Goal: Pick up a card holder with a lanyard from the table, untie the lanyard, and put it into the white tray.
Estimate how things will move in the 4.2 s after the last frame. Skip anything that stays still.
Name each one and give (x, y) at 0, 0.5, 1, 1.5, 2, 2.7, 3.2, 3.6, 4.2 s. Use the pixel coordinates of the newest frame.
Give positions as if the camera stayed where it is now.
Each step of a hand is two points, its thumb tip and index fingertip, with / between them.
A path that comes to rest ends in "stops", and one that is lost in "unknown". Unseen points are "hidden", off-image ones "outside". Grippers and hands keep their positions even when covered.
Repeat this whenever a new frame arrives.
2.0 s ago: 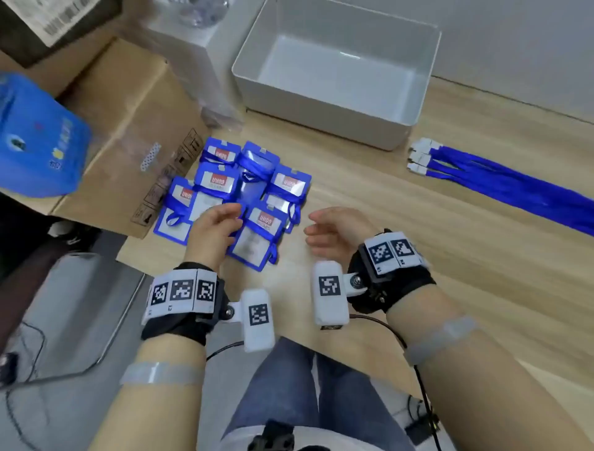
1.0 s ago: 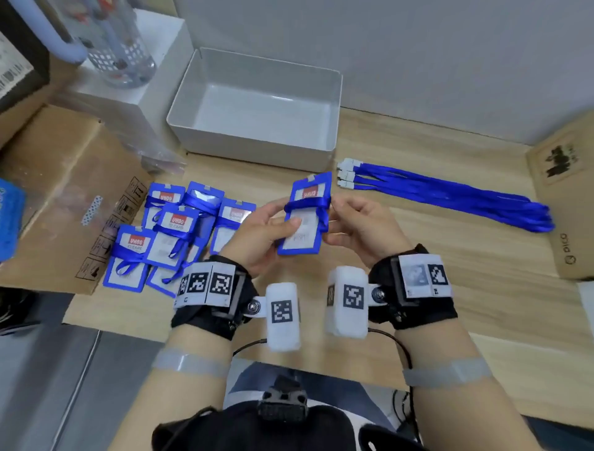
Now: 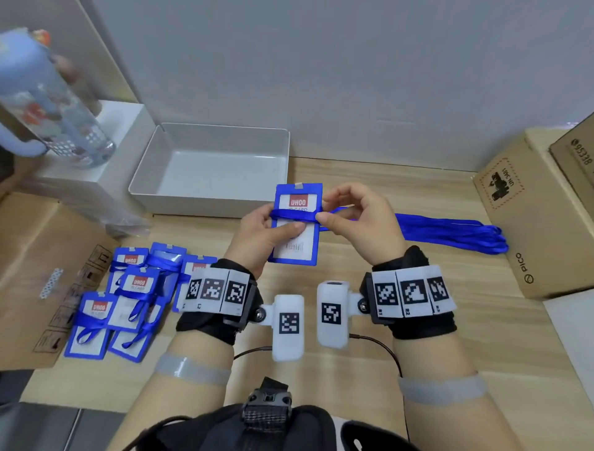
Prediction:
blue card holder: (296, 224) (290, 239) (295, 250) (304, 254) (313, 248) (319, 263) (315, 263) (312, 259) (304, 257)
thin blue lanyard: (299, 216) (295, 229) (363, 212) (322, 267) (341, 264) (356, 266) (352, 269) (347, 274) (344, 266)
left hand: (304, 228)/(299, 205) (313, 218)/(288, 221) (311, 245)/(289, 241) (316, 251)/(315, 217) (322, 246)/(321, 204) (324, 250)/(327, 195) (323, 249)/(332, 202) (320, 246)/(324, 200) (306, 249)/(330, 212)
right hand: (316, 214)/(326, 199) (311, 228)/(319, 227) (410, 174)/(411, 175) (354, 222)/(352, 208) (346, 205)/(340, 215) (325, 221)/(331, 218) (318, 226)/(321, 215) (310, 241)/(327, 231) (307, 229)/(299, 207)

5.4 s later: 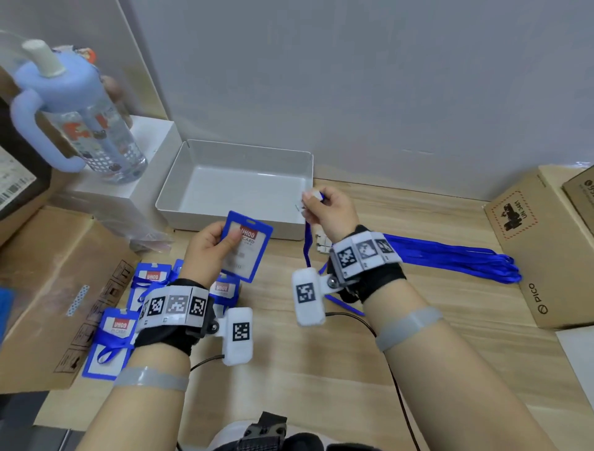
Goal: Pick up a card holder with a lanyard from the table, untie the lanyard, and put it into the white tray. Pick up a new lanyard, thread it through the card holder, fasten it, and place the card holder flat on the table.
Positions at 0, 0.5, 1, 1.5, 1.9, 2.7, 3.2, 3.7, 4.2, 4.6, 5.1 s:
blue card holder: (244, 245) (227, 226) (224, 237) (242, 183) (268, 208) (295, 227) (329, 250) (340, 268) (344, 269) stops
thin blue lanyard: (309, 256) (247, 156) (261, 211) (263, 199) stops
blue lanyard with white clip: hidden hidden hidden hidden hidden (420, 242) (447, 259) (427, 289) (425, 288) (423, 289) (414, 297)
left hand: (238, 229)/(245, 231) (221, 209)/(226, 211) (219, 219)/(223, 223) (236, 167)/(242, 169) (262, 190)/(269, 192) (289, 209)/(297, 210) (337, 232)/(346, 226) (363, 251)/(356, 249) (369, 255)/(361, 255) (358, 247)/(351, 255) (338, 251)/(346, 215)
right hand: (303, 195)/(305, 198) (272, 98)/(274, 100) (270, 212)/(264, 207) (317, 212)/(310, 203) (358, 251)/(348, 244) (352, 228)/(353, 228) (369, 232)/(363, 227) (364, 261)/(373, 267) (363, 265)/(369, 267) (369, 255)/(372, 259) (394, 239)/(387, 241)

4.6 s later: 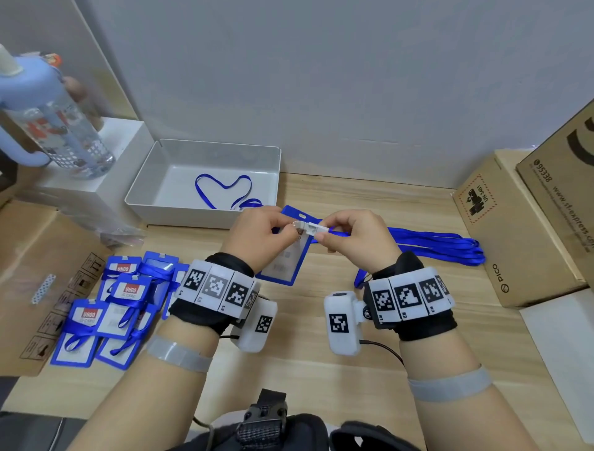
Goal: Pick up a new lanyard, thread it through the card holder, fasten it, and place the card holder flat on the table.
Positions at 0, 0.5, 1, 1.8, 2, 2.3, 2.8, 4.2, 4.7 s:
blue card holder: (290, 246) (290, 245) (290, 246) (283, 250) (281, 252) (279, 254) (259, 272) (260, 300) (267, 294)
blue lanyard with white clip: (362, 260) (357, 270) (357, 274) (351, 278) (352, 278) (352, 284) (341, 259) (380, 292) (387, 309)
left hand: (296, 222)/(298, 234) (285, 230)/(288, 194) (294, 226)/(299, 218) (295, 230)/(302, 225) (294, 232)/(302, 225) (294, 235)/(302, 226) (264, 253)/(273, 248) (269, 308)/(277, 287) (276, 303)/(253, 283)
right hand: (312, 231)/(314, 234) (337, 217)/(331, 219) (317, 230)/(312, 234) (316, 220)/(314, 232) (305, 237)/(315, 232) (310, 246)/(314, 234) (342, 258)/(342, 253) (470, 272)/(454, 286) (497, 315)/(489, 303)

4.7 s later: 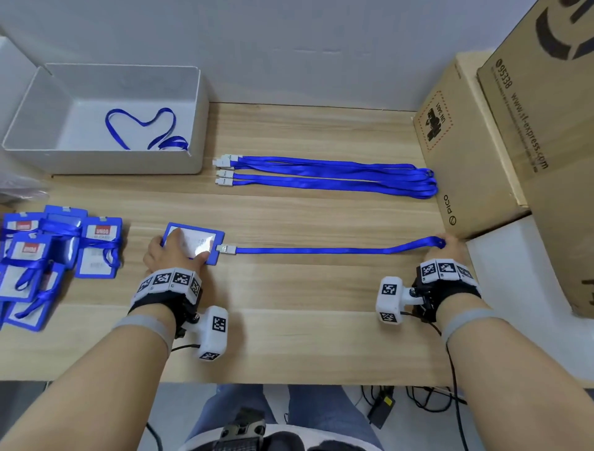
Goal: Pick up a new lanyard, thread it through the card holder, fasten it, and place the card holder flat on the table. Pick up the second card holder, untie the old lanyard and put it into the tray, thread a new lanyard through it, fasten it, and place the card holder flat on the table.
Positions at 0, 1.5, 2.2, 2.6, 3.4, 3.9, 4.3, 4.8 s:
blue card holder: (98, 247) (98, 247) (98, 247) (98, 248) (138, 200) (190, 193) (184, 202) (126, 211)
thin blue lanyard: (104, 247) (104, 247) (104, 247) (102, 246) (131, 196) (189, 188) (202, 176) (216, 145)
left hand: (205, 253)/(179, 233) (196, 249)/(158, 246) (102, 258)/(86, 240) (102, 259)/(88, 242) (155, 208)/(151, 186) (202, 186)/(198, 186) (202, 201)/(194, 202) (150, 206)/(142, 177)
right hand: (440, 249)/(435, 237) (381, 236)/(391, 211) (114, 260)/(117, 247) (110, 263)/(109, 250) (157, 205)/(146, 191) (215, 197)/(220, 192) (245, 146)/(240, 152) (271, 111)/(259, 116)

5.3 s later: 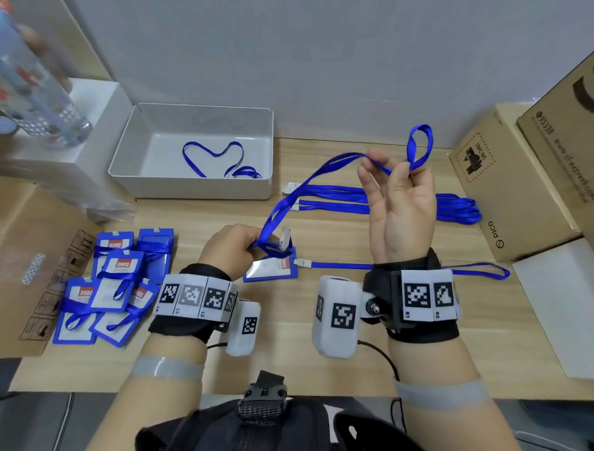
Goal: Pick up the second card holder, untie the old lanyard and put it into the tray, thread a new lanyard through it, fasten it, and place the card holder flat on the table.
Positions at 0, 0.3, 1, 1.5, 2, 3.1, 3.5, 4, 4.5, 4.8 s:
blue card holder: (269, 248) (264, 238) (279, 232) (277, 229) (278, 231) (245, 197) (204, 190) (212, 195) (231, 198) (232, 200)
thin blue lanyard: (339, 162) (352, 223) (316, 206) (317, 222) (314, 218) (297, 215) (240, 126) (227, 155) stops
left hand: (260, 250)/(280, 241) (264, 240)/(278, 202) (291, 236)/(292, 171) (289, 233)/(294, 169) (289, 235)/(300, 170) (251, 207)/(251, 198) (210, 192)/(206, 175) (216, 196)/(211, 180) (233, 200)/(230, 185) (235, 203)/(231, 189)
right hand: (399, 164)/(394, 160) (389, 158)/(379, 172) (299, 188)/(312, 153) (315, 181)/(298, 179) (286, 208)/(299, 200) (281, 169)/(282, 159) (217, 86)/(210, 74) (294, 178)/(286, 171) (306, 216)/(299, 210) (298, 220)/(300, 218)

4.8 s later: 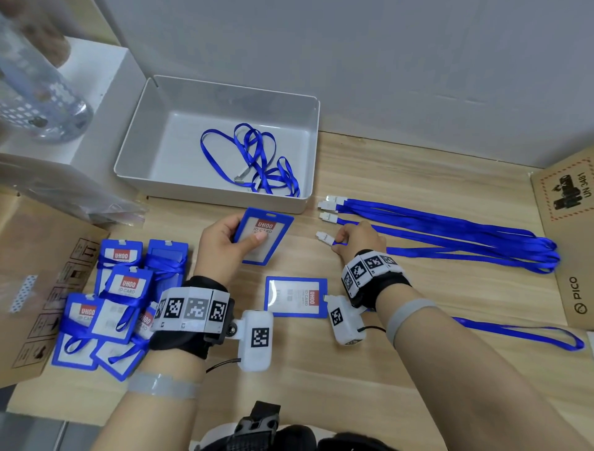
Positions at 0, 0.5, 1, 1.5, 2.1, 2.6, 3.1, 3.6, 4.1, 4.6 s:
blue card holder: (262, 237) (281, 241) (323, 250) (321, 249) (327, 251) (322, 257) (326, 248) (320, 247) stops
blue lanyard with white clip: (432, 253) (450, 267) (461, 293) (449, 289) (388, 288) (388, 283) (388, 278) (389, 278) (383, 276) (383, 274)
left hand: (264, 231)/(261, 216) (284, 227)/(286, 195) (342, 236)/(345, 231) (339, 232)/(338, 228) (332, 223)/(340, 234) (324, 234)/(339, 195) (324, 220)/(337, 214) (325, 222)/(337, 205) (330, 216)/(339, 201) (329, 218)/(339, 204)
right hand: (334, 243)/(336, 241) (368, 235)/(368, 224) (353, 256)/(360, 243) (343, 249)/(340, 230) (356, 235)/(349, 223) (386, 220)/(380, 217) (369, 224)/(363, 228) (365, 232)/(373, 229) (376, 213)/(377, 218) (366, 235)/(380, 227)

